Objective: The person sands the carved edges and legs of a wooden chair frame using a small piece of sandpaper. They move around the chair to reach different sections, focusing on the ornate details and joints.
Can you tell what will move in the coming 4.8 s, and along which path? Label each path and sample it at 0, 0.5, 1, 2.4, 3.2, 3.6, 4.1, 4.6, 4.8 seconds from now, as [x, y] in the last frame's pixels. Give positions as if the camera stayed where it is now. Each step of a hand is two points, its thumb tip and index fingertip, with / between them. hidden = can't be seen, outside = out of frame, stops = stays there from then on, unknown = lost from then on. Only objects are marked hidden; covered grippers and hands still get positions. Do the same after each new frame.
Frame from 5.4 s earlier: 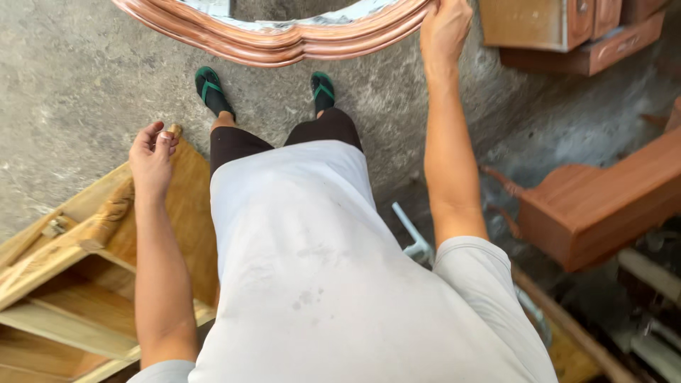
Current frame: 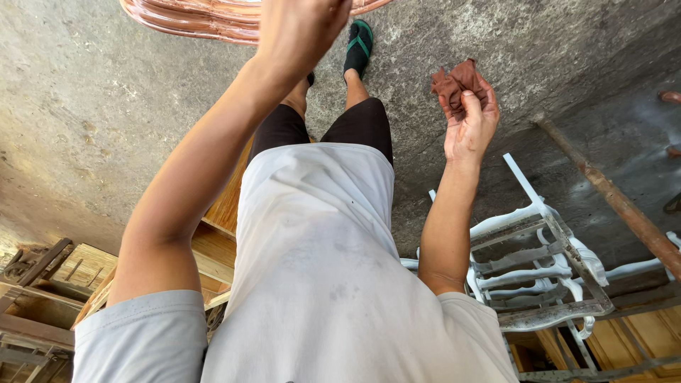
small reddish-brown sandpaper piece: [455, 88] hidden hidden [331, 16] outside outside [111, 191] [56, 194] [21, 161]
right hand: [470, 90]/[475, 72] outside unknown

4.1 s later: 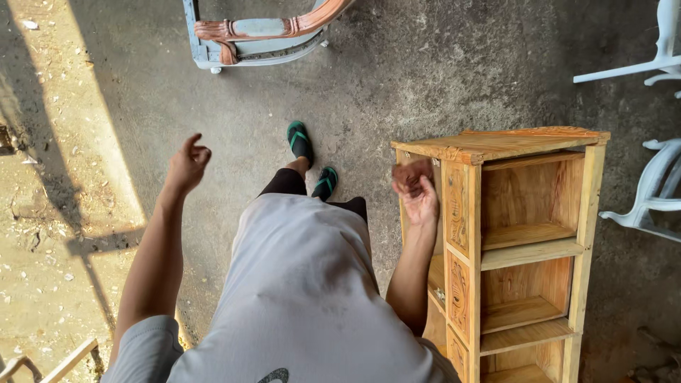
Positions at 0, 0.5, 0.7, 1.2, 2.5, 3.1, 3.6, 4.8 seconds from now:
small reddish-brown sandpaper piece: [412, 176] [394, 183] [360, 176] [229, 150] outside outside outside hidden
left hand: [205, 155]/[197, 140] [165, 234]/[152, 224] [136, 250]/[125, 239] [41, 265]/[42, 260] outside outside outside outside
right hand: [423, 177]/[418, 165] [396, 186]/[400, 171] [363, 178]/[364, 168] [234, 145]/[231, 132] outside outside outside outside

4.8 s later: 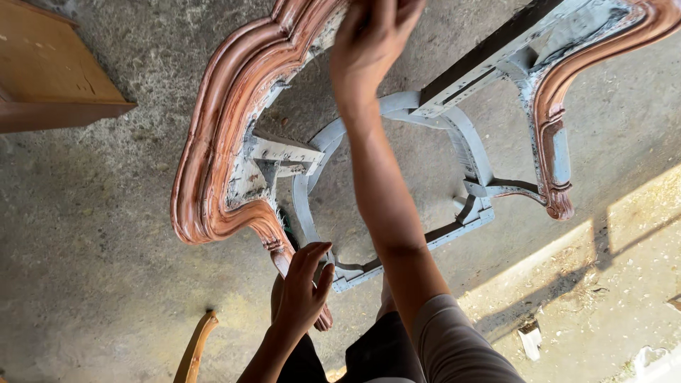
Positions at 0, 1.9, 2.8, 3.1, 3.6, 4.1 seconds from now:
small reddish-brown sandpaper piece: hidden [452, 50] [339, 211] [327, 217] [318, 187] [336, 98]
left hand: [333, 267]/[328, 244] [326, 288]/[322, 268] [333, 211]/[329, 197] [316, 217]/[315, 208] [298, 226]/[283, 211] [310, 261]/[304, 241]
right hand: [365, 1]/outside [444, 32]/[443, 35] [349, 223]/[346, 209] [349, 208]/[337, 188] [334, 190]/[325, 184] [342, 103]/[337, 64]

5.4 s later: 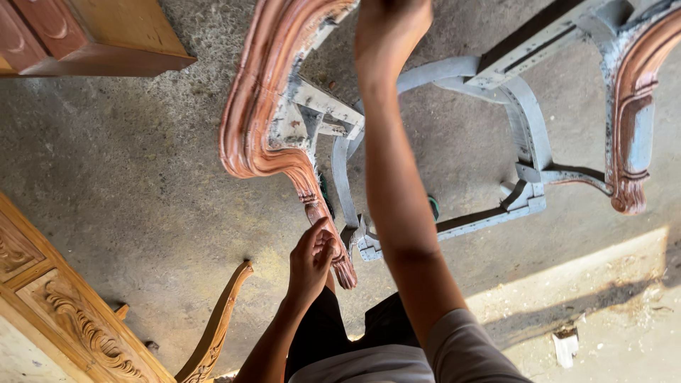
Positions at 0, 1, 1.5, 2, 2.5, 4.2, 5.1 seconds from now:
small reddish-brown sandpaper piece: hidden [275, 159] [274, 176] [283, 158] [322, 188] hidden [361, 288]
left hand: [332, 239]/[327, 218] [330, 242]/[320, 221] [322, 246]/[312, 226] [315, 254]/[303, 235] [320, 255]/[316, 239] [296, 354]/[290, 343] [332, 296]/[327, 288]
right hand: outside [295, 159]/[280, 151] [277, 188]/[270, 185] [281, 169]/[287, 168] [322, 193]/[319, 193] [333, 256]/[326, 254] [363, 287]/[361, 281]

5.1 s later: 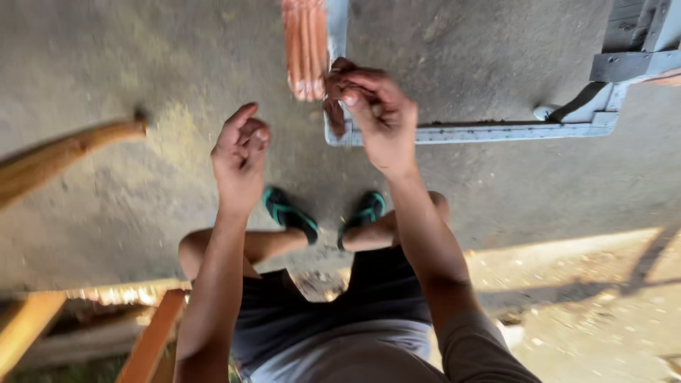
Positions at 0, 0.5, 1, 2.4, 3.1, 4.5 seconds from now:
small reddish-brown sandpaper piece: [338, 87] [335, 53] [330, 78] [325, 90] [331, 115] [320, 95]
left hand: [260, 136]/[254, 111] [255, 116]/[250, 101] [258, 127]/[255, 113] [268, 114]/[256, 92] [264, 101]/[252, 80] [255, 100]/[241, 77]
right hand: [343, 83]/[342, 67] [336, 73]/[341, 64] [320, 93]/[321, 94] [315, 86]/[324, 86] [322, 102]/[335, 98] [311, 78]/[316, 87]

